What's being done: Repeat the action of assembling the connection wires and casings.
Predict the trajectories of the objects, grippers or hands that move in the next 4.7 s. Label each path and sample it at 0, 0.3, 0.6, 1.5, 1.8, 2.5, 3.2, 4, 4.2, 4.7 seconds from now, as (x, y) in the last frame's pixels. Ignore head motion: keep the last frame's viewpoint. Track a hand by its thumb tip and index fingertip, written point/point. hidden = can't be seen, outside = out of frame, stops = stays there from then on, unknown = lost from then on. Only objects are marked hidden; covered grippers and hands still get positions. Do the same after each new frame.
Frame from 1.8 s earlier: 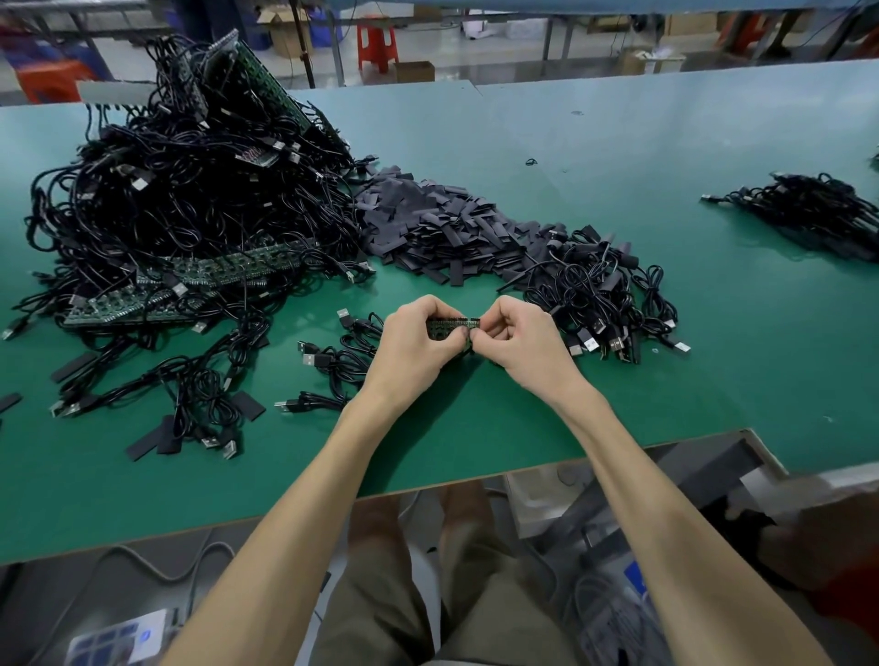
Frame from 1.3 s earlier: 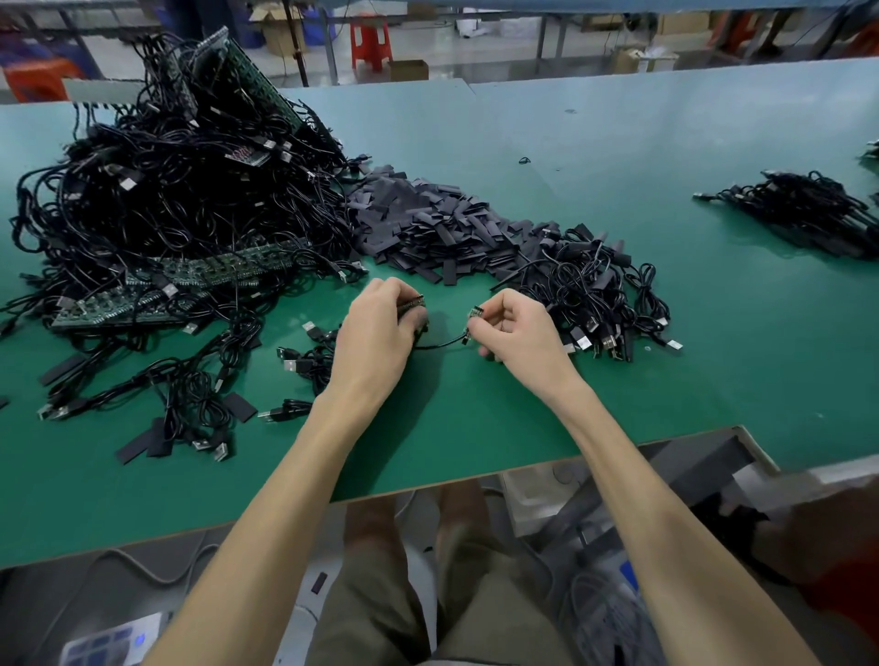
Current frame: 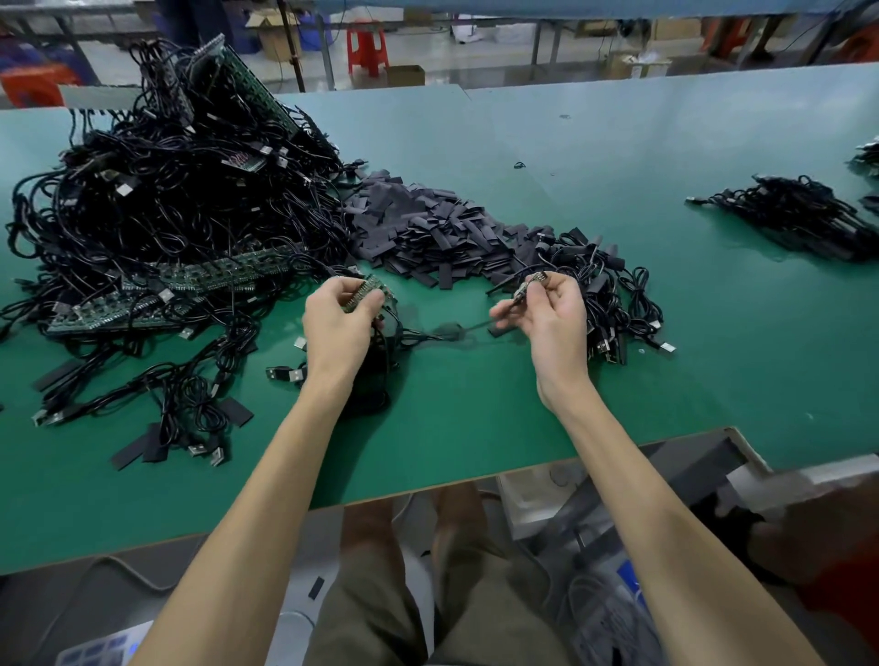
green circuit board panel with attached black cables: (368, 293) (355, 305) (300, 317) stops
black USB cable with small board: (448, 332) (456, 346) (456, 346) (471, 338) (465, 345) (469, 350) (463, 338) (465, 348) (466, 356) (475, 362)
flat black sleeve casing: hidden hidden hidden hidden (438, 276) (461, 320) (449, 305) stops
left hand: (376, 290)/(372, 289) (366, 305)/(353, 293) (418, 316)/(424, 303) (456, 277)/(427, 276) (439, 280)/(434, 282) (466, 331)/(460, 311) (452, 315)/(446, 307) (445, 311)/(440, 305) (447, 314)/(440, 310) (442, 326)/(449, 307)
right hand: (533, 286)/(529, 286) (517, 285)/(514, 286) (502, 287)/(500, 288) (527, 289)/(510, 277) (513, 292)/(496, 285) (478, 307)/(479, 322) (506, 291)/(486, 277) (503, 289)/(495, 299) (485, 298)/(476, 309) (490, 296)/(480, 304)

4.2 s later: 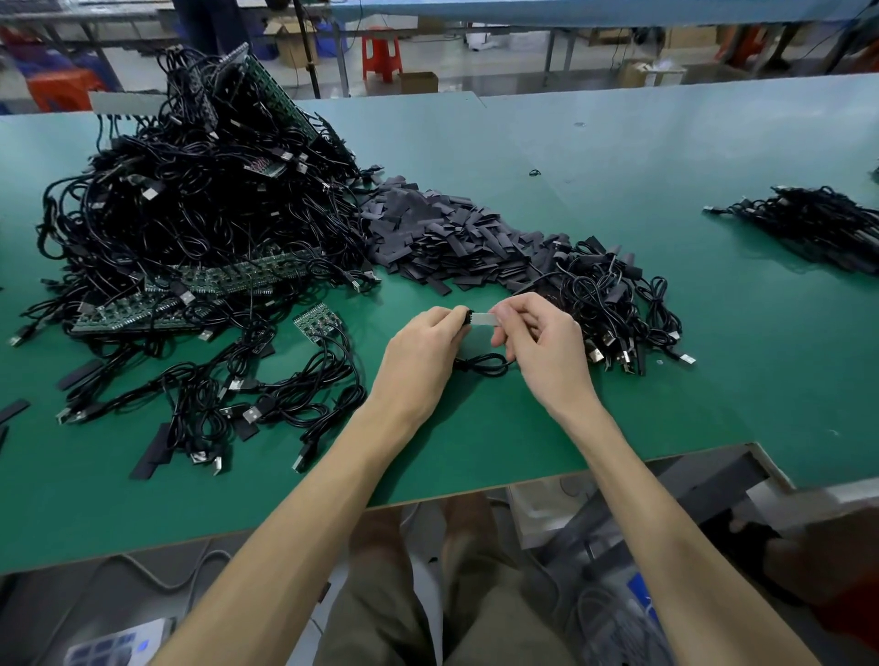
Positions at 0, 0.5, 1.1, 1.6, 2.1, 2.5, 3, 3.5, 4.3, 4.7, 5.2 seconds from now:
black USB cable with small board: (483, 365) (492, 372) (492, 375) (488, 379) (490, 384) (490, 387) (490, 388) (488, 389) (483, 386) (481, 398) (485, 404)
flat black sleeve casing: (466, 317) (470, 318) (475, 325) (475, 324) (473, 329) (472, 329) (473, 330) (472, 335) (470, 325) stops
left hand: (465, 323)/(458, 319) (459, 335)/(466, 316) (449, 345)/(472, 321) (461, 337)/(471, 323) (457, 342)/(483, 327) (456, 342)/(478, 333) (450, 343)/(474, 335) (435, 348)/(468, 343) (470, 337)/(467, 317) (472, 339)/(470, 322) (471, 340)/(470, 324)
right hand: (504, 308)/(494, 319) (508, 305)/(498, 314) (510, 306)/(502, 314) (494, 311)/(498, 320) (487, 327)/(498, 332) (487, 326)/(497, 336) (485, 325)/(496, 336) (486, 332)/(492, 340) (499, 325)/(500, 332) (496, 327)/(495, 338) (494, 326)/(495, 339)

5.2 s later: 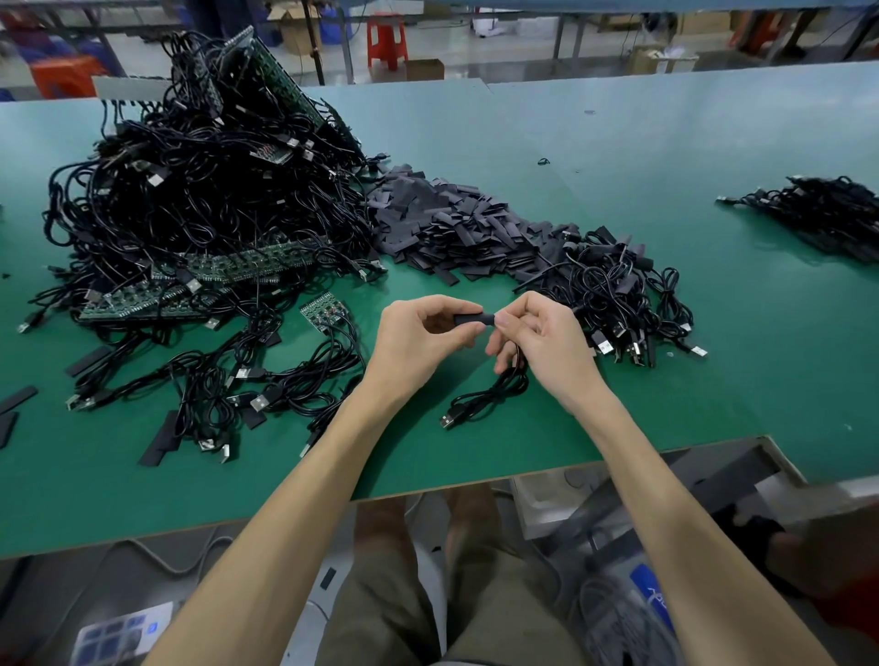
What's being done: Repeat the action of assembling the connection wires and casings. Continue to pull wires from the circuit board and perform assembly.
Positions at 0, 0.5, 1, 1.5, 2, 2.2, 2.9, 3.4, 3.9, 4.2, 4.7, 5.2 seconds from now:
green circuit board panel with attached black cables: (324, 312) (324, 312) (324, 312) (324, 312) (324, 312) (324, 312) (324, 312) (324, 312) (324, 312) (324, 312) (335, 306) (470, 315)
black USB cable with small board: (490, 394) (492, 395) (492, 396) (490, 398) (484, 404) (483, 401) (488, 348) (487, 344) (581, 289) (585, 288) hidden hidden
flat black sleeve casing: (474, 319) (474, 314) (478, 315) (475, 314) (470, 315) (467, 310) (533, 288) (523, 293) hidden hidden hidden hidden
left hand: (478, 330)/(477, 314) (470, 321)/(469, 307) (470, 319)/(467, 307) (458, 310)/(463, 294) (454, 306)/(458, 309) (448, 297)/(447, 302) (493, 330)/(493, 331) (504, 321)/(496, 329) (589, 263)/(587, 261) (448, 280)/(473, 271) (335, 305)/(315, 299) (479, 328)/(477, 309)
right hand: (501, 316)/(501, 329) (497, 315)/(500, 327) (498, 314)/(500, 328) (493, 316)/(497, 327) (484, 321)/(495, 331) (484, 317)/(490, 326) (515, 293)/(518, 303) (532, 286)/(517, 303) (500, 336)/(501, 348) (492, 327)/(489, 328) (493, 323)/(491, 325) (484, 335)/(486, 334)

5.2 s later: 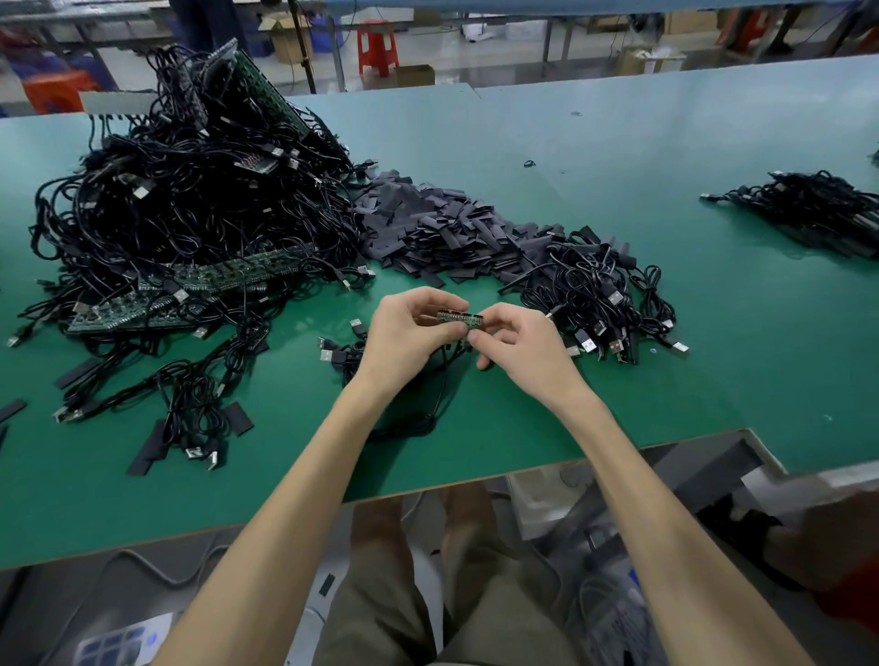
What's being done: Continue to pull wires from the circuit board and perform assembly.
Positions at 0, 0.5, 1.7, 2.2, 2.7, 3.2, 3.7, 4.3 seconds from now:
left hand: (464, 330)/(462, 311) (463, 328)/(456, 324) (461, 328)/(454, 326) (461, 330)/(454, 328) (460, 327)/(454, 326) (461, 326)/(455, 323) (467, 326)/(463, 325) (466, 327)/(462, 325)

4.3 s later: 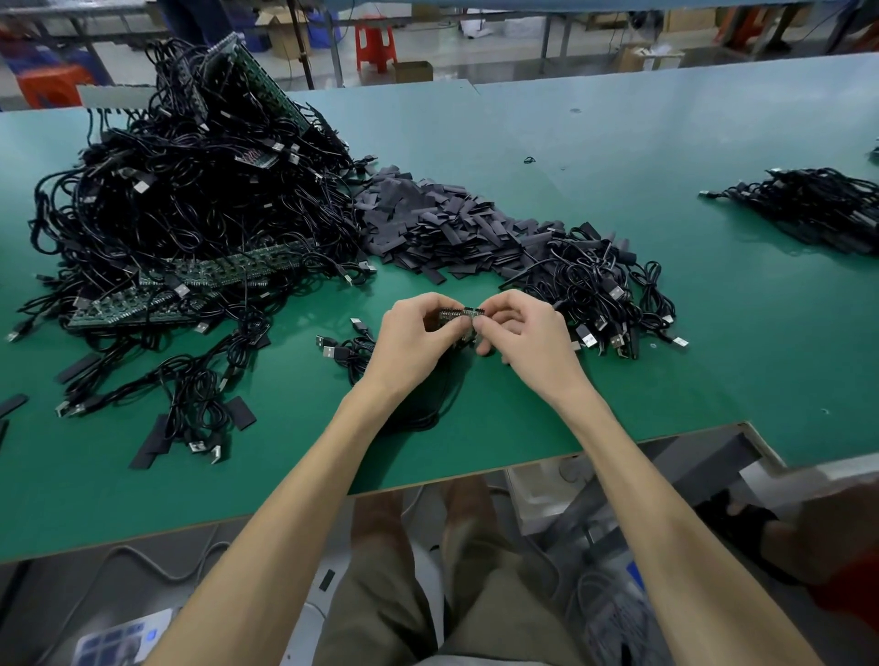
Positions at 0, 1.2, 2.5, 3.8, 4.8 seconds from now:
green circuit board panel with attached black cables: (452, 314) (364, 297) stops
black USB cable with small board: hidden (475, 338) (458, 353) stops
black USB cable with small board: hidden (467, 353) (442, 355) (448, 363) (449, 364)
left hand: (466, 321)/(463, 319) (471, 295)/(476, 287) (460, 301)/(453, 310) (466, 313)/(462, 311) (472, 313)/(467, 309)
right hand: (476, 319)/(481, 318) (519, 284)/(513, 286) (470, 317)/(470, 314) (475, 320)/(476, 315) (478, 321)/(488, 324)

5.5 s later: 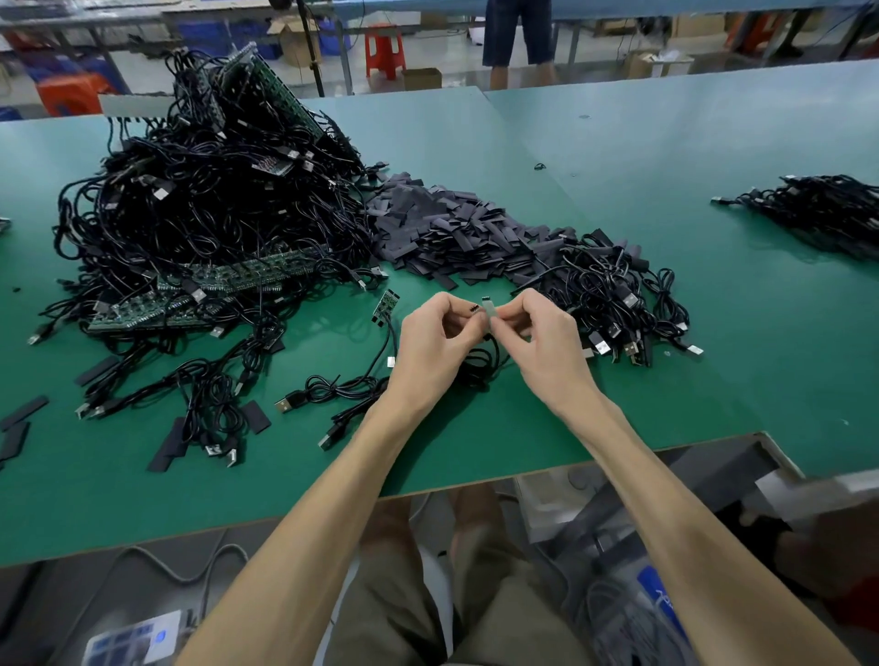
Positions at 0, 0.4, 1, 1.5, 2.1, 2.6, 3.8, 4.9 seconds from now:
black USB cable with small board: (479, 367) (486, 365) (481, 351) (490, 332) (477, 318) (492, 337) (498, 360) (509, 354)
black USB cable with small board: (466, 376) (465, 333) (478, 327) (474, 345) (455, 310) (404, 286) (379, 365) (368, 373)
left hand: (479, 316)/(478, 318) (426, 298)/(428, 296) (399, 292)/(403, 292) (517, 355)/(478, 323) (450, 304)/(458, 319) (399, 294)/(398, 287) (463, 338)/(471, 327) (449, 342)/(481, 316)
right hand: (492, 320)/(499, 323) (549, 286)/(552, 285) (571, 286)/(571, 283) (557, 286)/(559, 287) (557, 289)/(557, 289) (576, 285)/(573, 283) (562, 286)/(557, 287) (573, 289)/(569, 282)

